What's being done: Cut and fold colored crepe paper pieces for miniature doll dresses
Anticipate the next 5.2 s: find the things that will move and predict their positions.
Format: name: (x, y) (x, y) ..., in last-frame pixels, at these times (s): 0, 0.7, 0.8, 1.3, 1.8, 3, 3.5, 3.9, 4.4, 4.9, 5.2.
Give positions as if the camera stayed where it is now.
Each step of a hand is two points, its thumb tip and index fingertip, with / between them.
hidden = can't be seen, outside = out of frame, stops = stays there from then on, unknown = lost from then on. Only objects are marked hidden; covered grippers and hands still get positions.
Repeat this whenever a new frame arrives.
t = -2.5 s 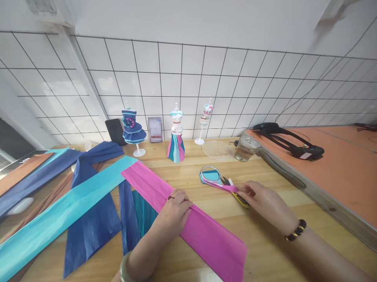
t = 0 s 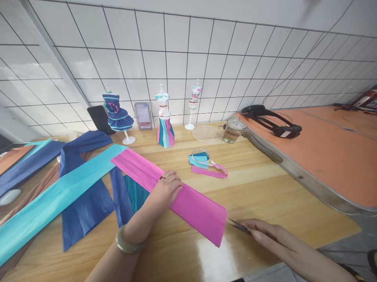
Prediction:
yellow and green thread snips: (247, 230) (243, 209) (232, 202) (213, 201) (230, 203) (238, 234) (231, 231) (229, 230) stops
left hand: (182, 186)/(186, 188) (176, 182)/(182, 176) (172, 180)/(178, 172) (146, 164)/(146, 162) (178, 185)/(183, 182) (185, 186)/(189, 188) stops
right hand: (253, 234)/(240, 222) (230, 214)/(226, 211) (221, 208)/(217, 204) (209, 206)/(212, 210) (227, 204)/(223, 211) (240, 235)/(240, 247) (231, 229)/(230, 244) (229, 227)/(228, 242) stops

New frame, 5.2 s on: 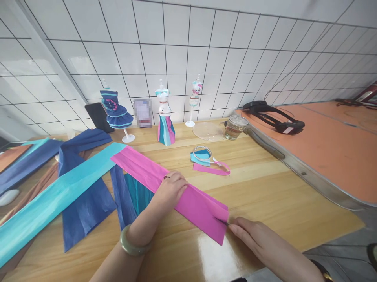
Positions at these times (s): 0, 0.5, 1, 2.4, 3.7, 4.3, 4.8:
yellow and green thread snips: (232, 226) (232, 227) (232, 227) (219, 219) (212, 216) (210, 214) (210, 213)
right hand: (231, 223)/(230, 239) (231, 223)/(231, 239) (231, 224)/(232, 240) (220, 216)/(216, 222) (211, 215)/(215, 230) (209, 214)/(220, 234) (210, 215)/(215, 230)

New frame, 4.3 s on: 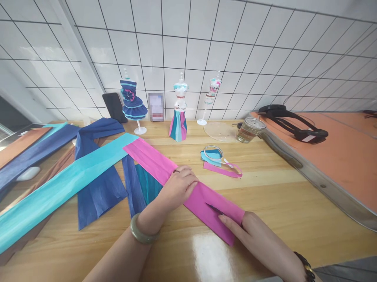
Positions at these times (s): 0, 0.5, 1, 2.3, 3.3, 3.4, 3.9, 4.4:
yellow and green thread snips: (221, 213) (221, 213) (221, 212) (219, 212) (210, 203) stops
right hand: (221, 214)/(230, 235) (222, 215)/(224, 230) (222, 214)/(216, 212) (219, 214)/(219, 222) (209, 204)/(210, 212) (209, 204)/(209, 210) stops

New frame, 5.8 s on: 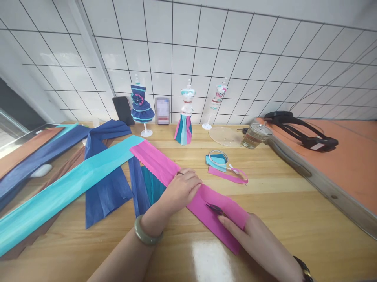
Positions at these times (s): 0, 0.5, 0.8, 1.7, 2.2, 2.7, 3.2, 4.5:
long pink crepe paper strip: (185, 190) (185, 190) (186, 191) (187, 191) (186, 191) (188, 191) (199, 192) (198, 195)
yellow and green thread snips: (221, 213) (273, 223) (274, 212) (277, 207) (277, 207) (277, 207) (277, 207) (276, 214)
left hand: (201, 185)/(205, 186) (199, 183)/(203, 180) (198, 184)/(203, 181) (198, 184)/(203, 182) (175, 168)/(177, 161) (174, 170)/(173, 162) (187, 180)/(188, 175) (218, 193)/(221, 186)
right hand: (223, 217)/(217, 213) (266, 225)/(262, 226) (266, 214)/(266, 207) (236, 209)/(228, 194) (236, 214)/(231, 198) (246, 215)/(234, 205) (270, 214)/(258, 212) (282, 212)/(268, 210)

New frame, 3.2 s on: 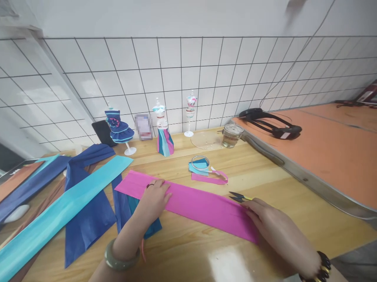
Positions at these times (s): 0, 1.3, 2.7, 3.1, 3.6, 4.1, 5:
yellow and green thread snips: (247, 201) (249, 210) (228, 209) (225, 208) stops
left hand: (170, 192)/(171, 187) (200, 200)/(203, 191) (202, 197)/(203, 201) stops
right hand: (249, 211)/(240, 211) (254, 207)/(246, 207) (225, 210)/(225, 213) (223, 210)/(215, 209) (221, 210)/(219, 213) (221, 210)/(219, 214) (220, 210)/(222, 217)

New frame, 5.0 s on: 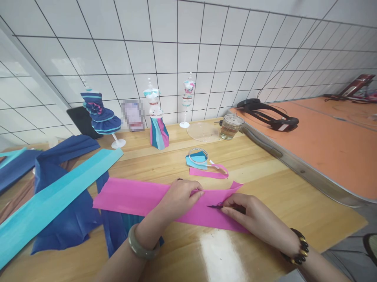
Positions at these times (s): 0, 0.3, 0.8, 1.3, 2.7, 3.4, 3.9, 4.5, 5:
yellow and green thread snips: (227, 207) (228, 208) (230, 208) (225, 209) (218, 208) (218, 208) (218, 208) (228, 209) (277, 195)
left hand: (202, 193)/(204, 197) (202, 193)/(204, 197) (202, 193)/(203, 197) (202, 193)/(204, 196) (197, 184)/(202, 186) (196, 190)/(203, 188) stops
right hand: (224, 209)/(225, 215) (224, 208)/(225, 215) (229, 209)/(225, 211) (221, 210)/(220, 214) (214, 209)/(213, 212) (215, 208)/(213, 213) (215, 208)/(213, 213) (225, 210)/(226, 216) (272, 198)/(271, 189)

